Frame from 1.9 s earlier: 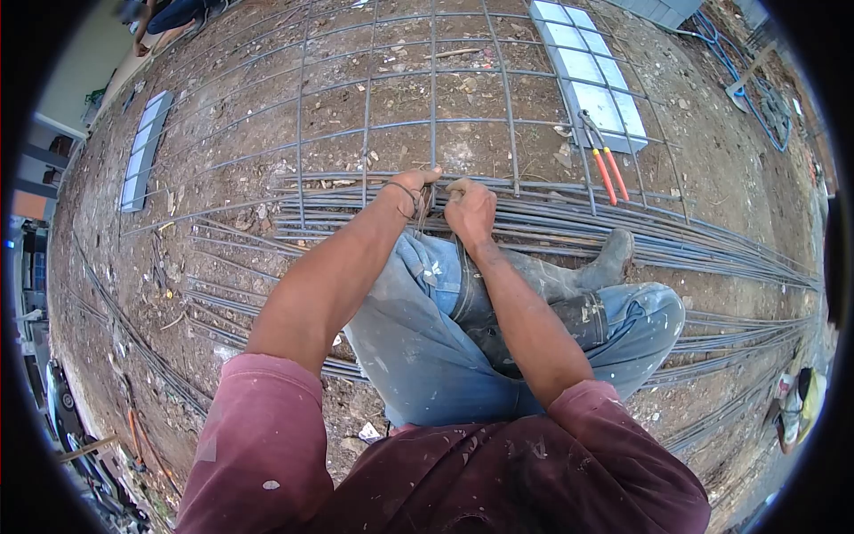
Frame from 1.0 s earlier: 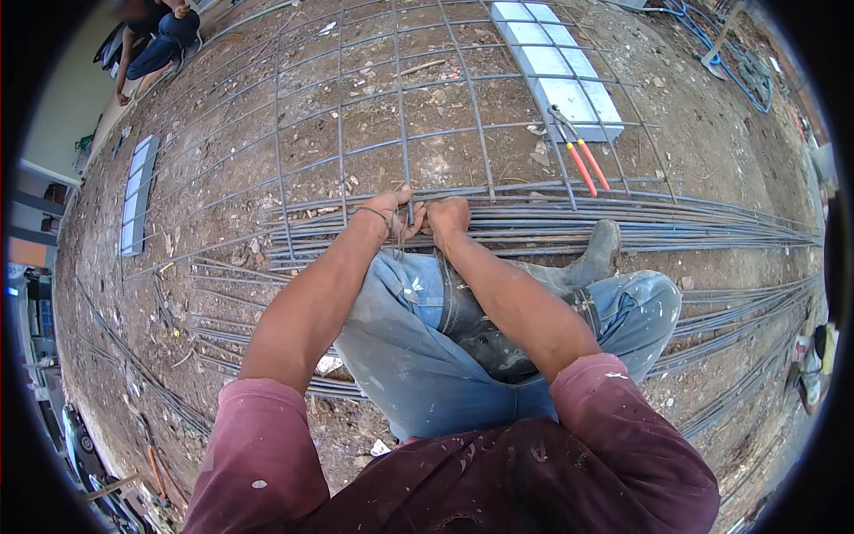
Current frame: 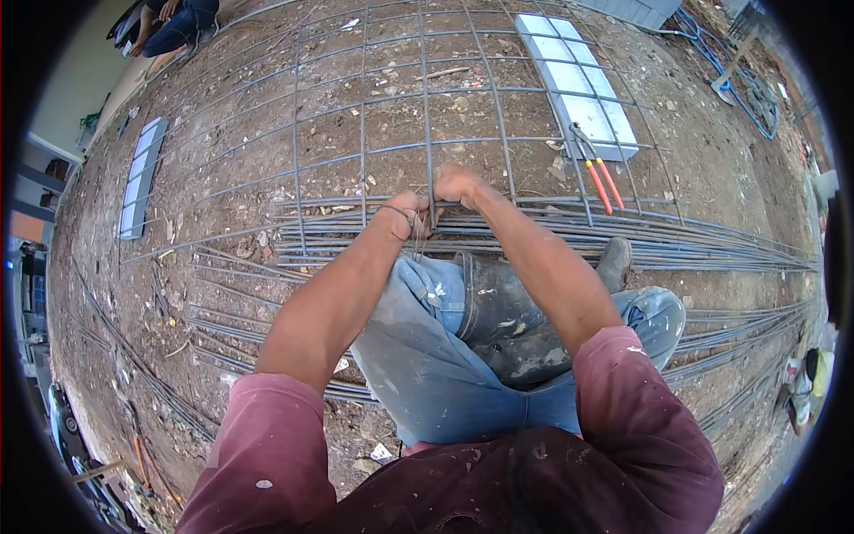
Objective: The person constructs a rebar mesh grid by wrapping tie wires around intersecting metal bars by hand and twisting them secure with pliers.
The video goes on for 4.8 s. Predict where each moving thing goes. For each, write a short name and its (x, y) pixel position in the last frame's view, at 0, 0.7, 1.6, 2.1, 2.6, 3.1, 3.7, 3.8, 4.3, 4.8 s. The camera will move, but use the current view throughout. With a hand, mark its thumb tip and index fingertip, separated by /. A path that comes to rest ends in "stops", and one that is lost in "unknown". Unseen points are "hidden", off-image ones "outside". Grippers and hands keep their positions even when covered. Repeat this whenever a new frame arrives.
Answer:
orange-handled pliers: (592, 163) (592, 163) (592, 163) (592, 163) (592, 163) (588, 158) (561, 127) (517, 132) (480, 176) (471, 178)
coil of thin tie wire: (419, 227) (415, 230) (460, 187) hidden hidden hidden hidden hidden hidden hidden
left hand: (425, 196)/(434, 196) (418, 198)/(427, 211) (499, 146)/(468, 178) (389, 185)/(404, 191) (419, 198)/(421, 207) (422, 197)/(421, 206) (424, 197)/(428, 210) (419, 201)/(426, 213) (426, 208)/(434, 214) (433, 210)/(438, 210)
right hand: (434, 192)/(435, 194) (445, 203)/(439, 197) (437, 213)/(431, 205) (428, 208)/(416, 197) (430, 191)/(429, 177) (570, 170)/(595, 154) (556, 145)/(566, 127) (522, 148)/(522, 131) (492, 177)/(471, 151) (477, 165)/(482, 155)

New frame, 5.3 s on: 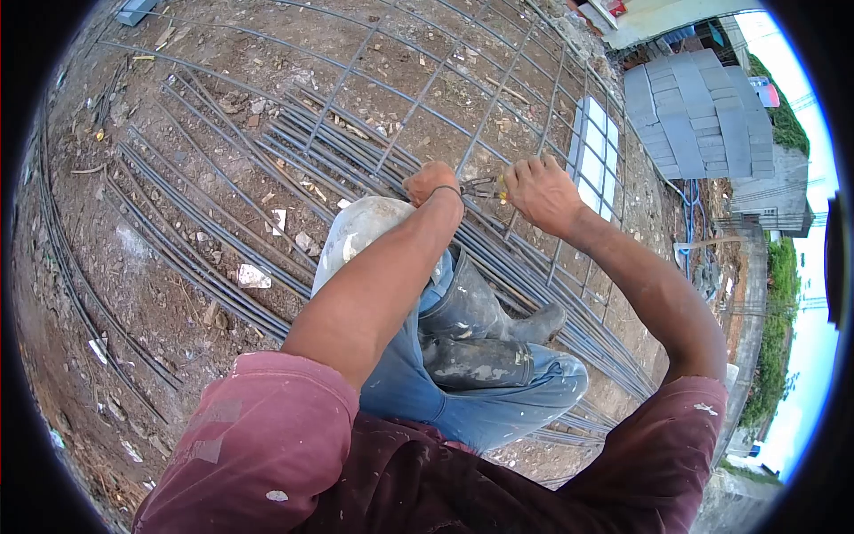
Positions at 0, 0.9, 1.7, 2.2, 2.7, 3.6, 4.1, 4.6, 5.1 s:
orange-handled pliers: (500, 188) (494, 191) (496, 160) (499, 184) (494, 193) (478, 225) (511, 273) (564, 293) (580, 301)
coil of thin tie wire: (455, 174) (420, 92) (424, 87) hidden hidden hidden (489, 133) (514, 252) (506, 243)
left hand: (432, 166)/(425, 180) (405, 85)/(407, 86) (406, 77)/(411, 76) (407, 90)/(409, 92) (405, 88)/(411, 89) (396, 102)/(389, 107) (499, 127)/(491, 117) (520, 258)/(513, 247) (483, 240)/(476, 234)
right hand: (518, 191)/(525, 181) (500, 194)/(528, 194) (506, 145)/(511, 139) (527, 206)/(533, 195) (504, 196)/(529, 198) (516, 232)/(525, 232) (506, 299)/(503, 270) (568, 310)/(557, 291) (586, 309)/(580, 297)

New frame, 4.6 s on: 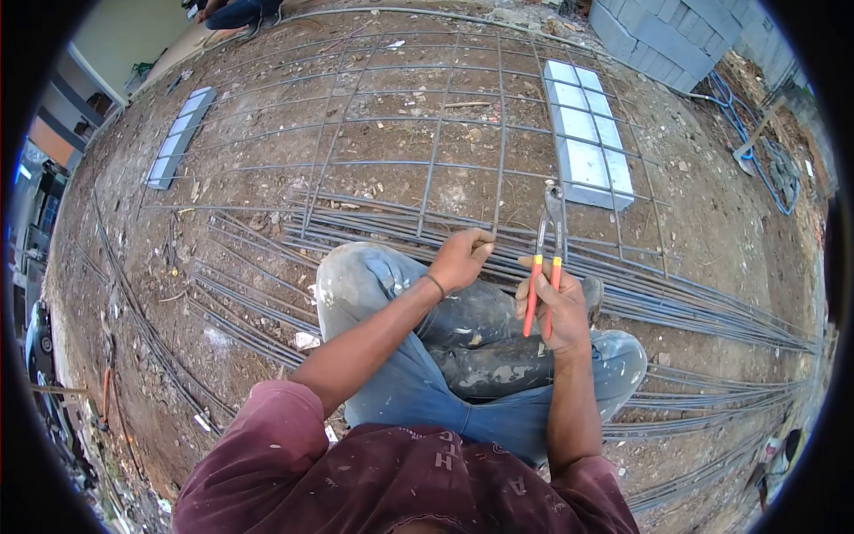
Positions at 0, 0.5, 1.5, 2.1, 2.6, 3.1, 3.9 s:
orange-handled pliers: (548, 259) (596, 262) (591, 231) (595, 238) stops
coil of thin tie wire: (488, 243) (443, 237) (292, 219) (422, 313) (496, 368) (541, 361) (554, 375)
left hand: (493, 245)/(489, 239) (469, 246)/(462, 243) (275, 212)/(298, 250) (432, 295)/(429, 344) (459, 355)/(478, 343) (525, 381)/(531, 350) (547, 380)/(548, 386)
right hand: (539, 273)/(524, 260) (588, 266)/(580, 256) (584, 239)/(602, 239) (496, 345)/(477, 314) (592, 361)/(570, 360) (567, 341)/(559, 331) (581, 350)/(573, 338)

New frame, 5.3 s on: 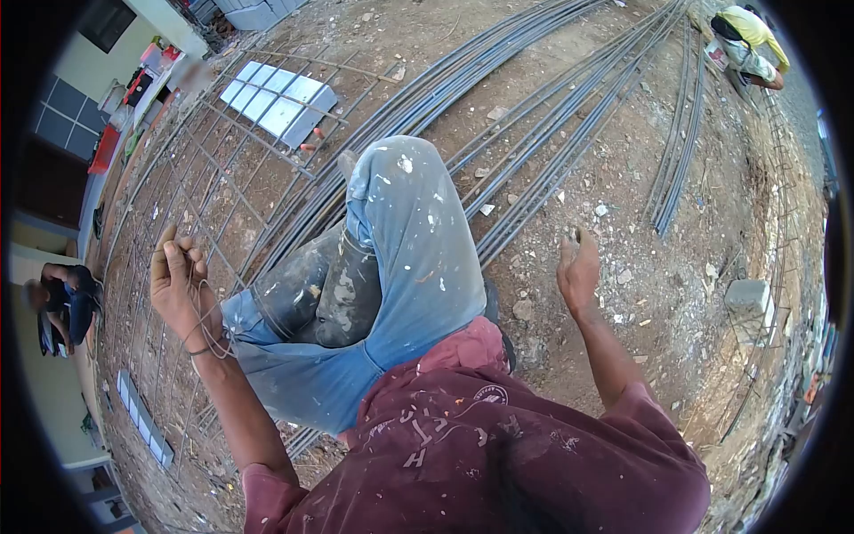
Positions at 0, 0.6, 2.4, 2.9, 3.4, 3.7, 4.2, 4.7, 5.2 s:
coil of thin tie wire: (203, 310) hidden hidden hidden hidden (98, 258) (168, 299) (168, 304) (181, 287)
short steel rebar crosspiece: (154, 272) (154, 272) (154, 272) (154, 272) (154, 272) (154, 272) (154, 272) (154, 272) (159, 294)
right hand: (565, 240)/(580, 225) (582, 311)/(594, 276) unknown

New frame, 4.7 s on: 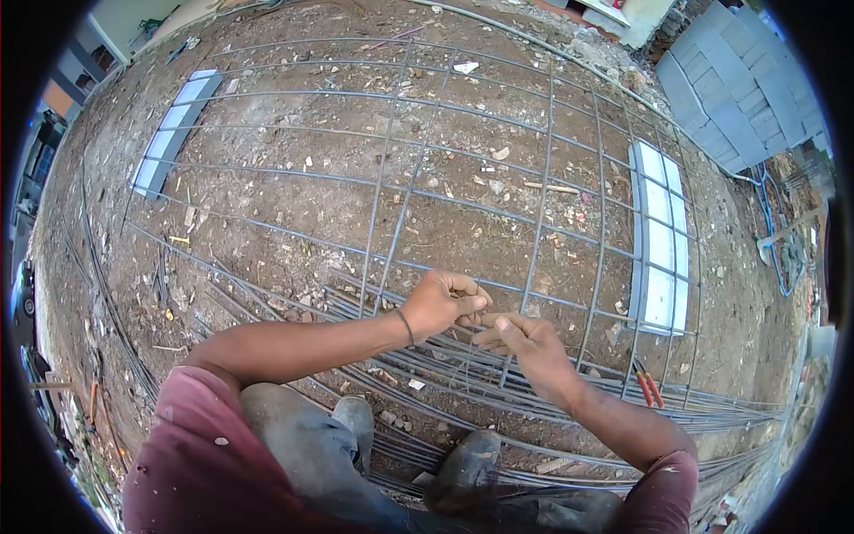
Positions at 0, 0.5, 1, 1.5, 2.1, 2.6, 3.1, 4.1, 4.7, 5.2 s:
coil of thin tie wire: (478, 324) (530, 377) (521, 380) (522, 399) (459, 447) (455, 445) (452, 439) (441, 434) (414, 381) (415, 383)
short steel rebar crosspiece: (416, 167) (415, 182) (467, 197) (482, 206) (478, 223) (477, 223) (469, 207) (460, 214) stops
left hand: (484, 305)/(487, 304) (391, 279)/(377, 268) (443, 277)/(433, 268) (468, 287)/(452, 286) (448, 336)/(446, 336) (437, 336)/(445, 324) (435, 334)/(436, 323) (433, 337)/(435, 325) (434, 340)/(427, 313) (435, 342)/(419, 345)
right hand: (504, 322)/(490, 325) (532, 346)/(521, 355) (526, 351)/(515, 361) (524, 372)/(514, 381) (458, 432)/(449, 433) (445, 421)/(438, 423) (443, 420)/(437, 421) (437, 409)/(428, 413) (416, 357)/(408, 359) (422, 360)/(414, 361)

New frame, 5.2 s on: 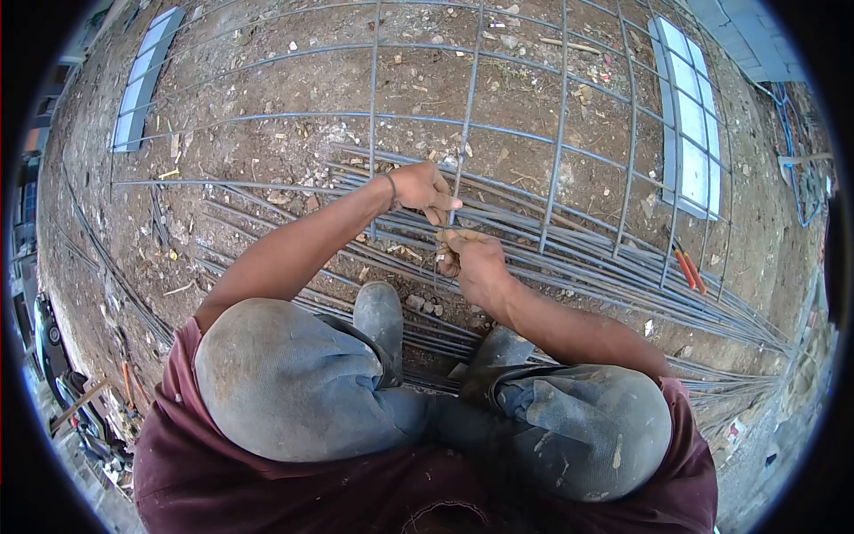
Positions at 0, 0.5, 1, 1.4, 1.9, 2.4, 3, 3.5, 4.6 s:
coil of thin tie wire: (443, 256) (446, 229) (450, 198) (450, 199) (459, 203) (463, 201) (457, 204) (459, 191) (458, 197)
left hand: (461, 204)/(443, 211) (458, 203)/(448, 201) (450, 202)/(450, 202) (458, 202)/(444, 207) (458, 200)/(448, 208) (470, 188)/(455, 204) (467, 189)/(445, 207) (468, 188)/(451, 189) (463, 183)/(454, 206)
right hand: (449, 227)/(439, 230) (451, 219)/(448, 227) (454, 188)/(458, 186) (458, 190)/(464, 194) (470, 193)/(470, 193) (477, 205)/(476, 204) (475, 245)/(465, 215) (469, 212)/(471, 190) (470, 201)/(475, 193)

